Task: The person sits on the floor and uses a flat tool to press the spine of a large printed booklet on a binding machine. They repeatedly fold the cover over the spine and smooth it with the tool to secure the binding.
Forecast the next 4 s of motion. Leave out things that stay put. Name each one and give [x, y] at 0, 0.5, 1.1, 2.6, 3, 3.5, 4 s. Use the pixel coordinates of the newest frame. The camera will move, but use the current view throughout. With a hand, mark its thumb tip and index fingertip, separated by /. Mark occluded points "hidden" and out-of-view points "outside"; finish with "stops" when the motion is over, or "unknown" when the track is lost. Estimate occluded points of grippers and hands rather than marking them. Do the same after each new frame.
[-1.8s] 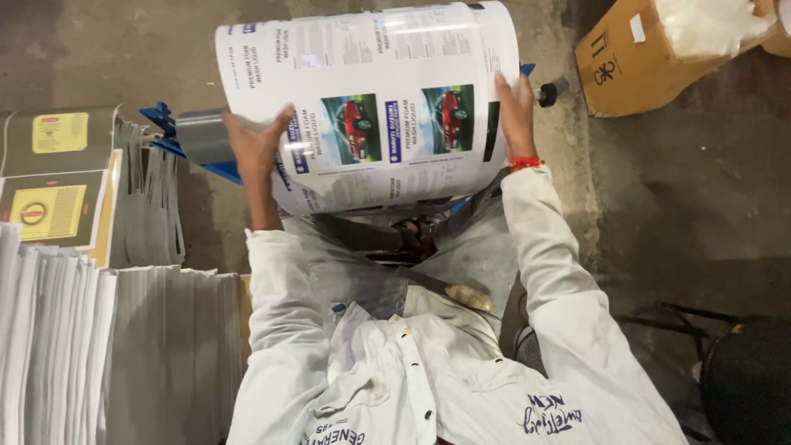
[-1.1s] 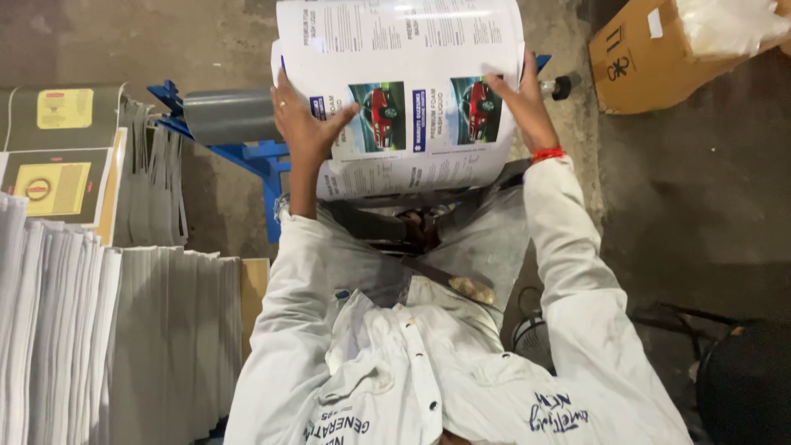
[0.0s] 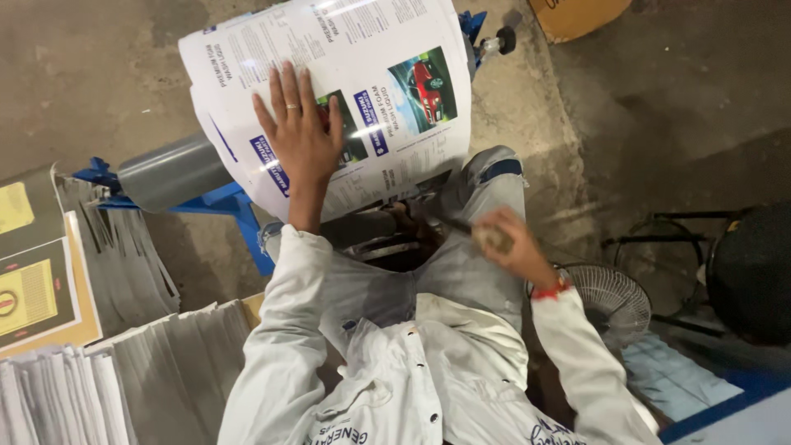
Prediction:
stack of glossy printed label sheets: [331, 105] [339, 110] [343, 123] [341, 116] [333, 124] [324, 130] [308, 134]
flat metal blade with wrapped handle: [462, 227] [518, 105] [506, 100] [523, 71] [425, 173] [462, 181] [506, 182]
left hand: [333, 99]/[303, 72] [333, 109]/[304, 82] [329, 114]/[303, 87] [329, 117]/[301, 88] [319, 124]/[288, 93] [317, 128]/[284, 100] [314, 124]/[280, 98]
right hand: [481, 245]/[479, 222] [511, 128]/[512, 117] [477, 121]/[483, 115] [496, 60]/[502, 58] [435, 189]/[429, 185] [455, 193]/[464, 185] [502, 193]/[497, 191]

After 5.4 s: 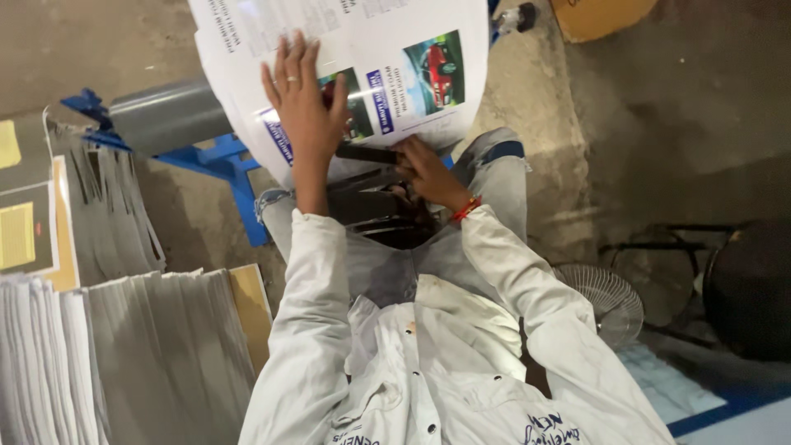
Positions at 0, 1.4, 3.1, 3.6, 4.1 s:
flat metal blade with wrapped handle: [381, 156] [306, 167] [412, 37] [449, 204] [278, 148]
printed sheet with white back: hidden hidden [361, 123] [391, 204] [403, 197]
right hand: [397, 169]/[394, 147] [339, 188]/[329, 163] [414, 78]/[421, 27] [483, 206]/[463, 193] [321, 180]/[308, 157]

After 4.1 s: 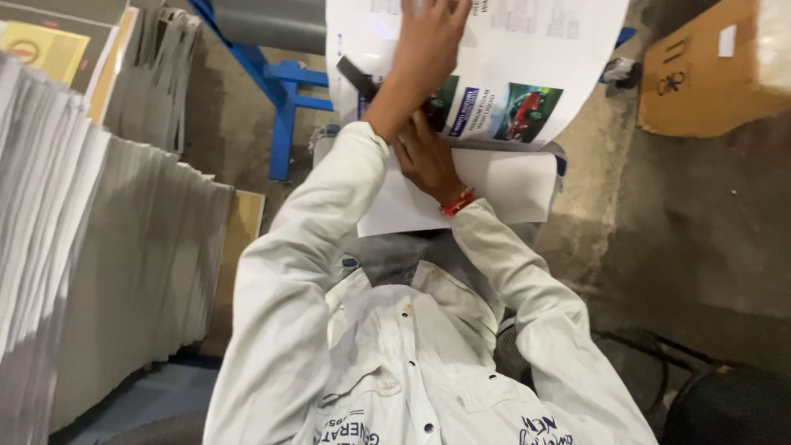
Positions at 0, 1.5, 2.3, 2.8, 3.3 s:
flat metal blade with wrapped handle: [373, 91] [379, 79] [496, 113] [528, 72] [436, 136]
right hand: [396, 140]/[395, 113] [406, 130]/[405, 99] [484, 122]/[501, 97] [516, 114]/[549, 72] [440, 173]/[442, 140]

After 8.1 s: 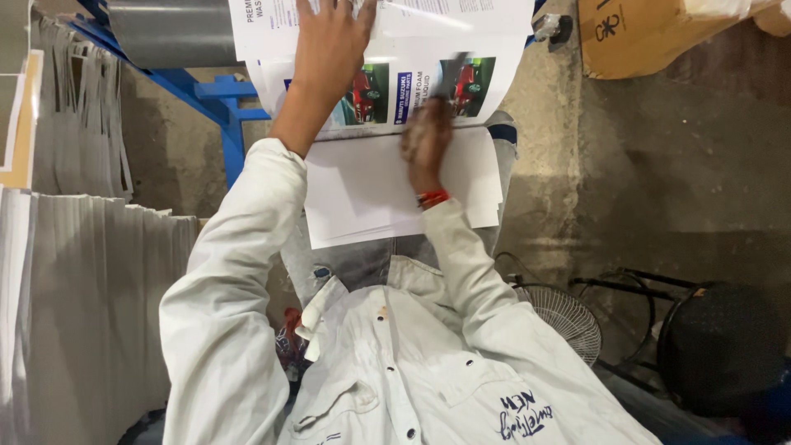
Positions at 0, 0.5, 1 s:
flat metal blade with wrapped handle: [441, 96] [442, 65] [429, 187]
printed sheet with white back: hidden [387, 87] [398, 188]
right hand: [430, 101]/[420, 109] [431, 88]/[444, 81] [451, 186]/[446, 173]

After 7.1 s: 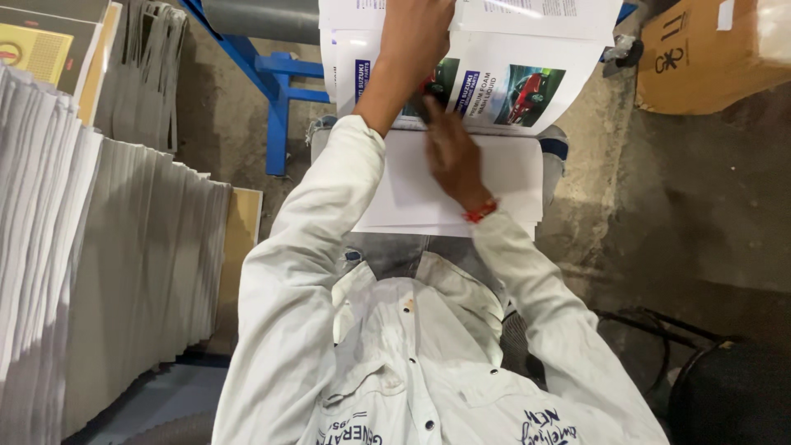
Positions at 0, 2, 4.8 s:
flat metal blade with wrapped handle: [431, 117] [365, 82] [499, 98]
left hand: [433, 26]/[442, 13] [434, 29]/outside [449, 38]/outside
right hand: [432, 131]/[435, 99] [374, 131]/[382, 107] [484, 112]/[492, 96]

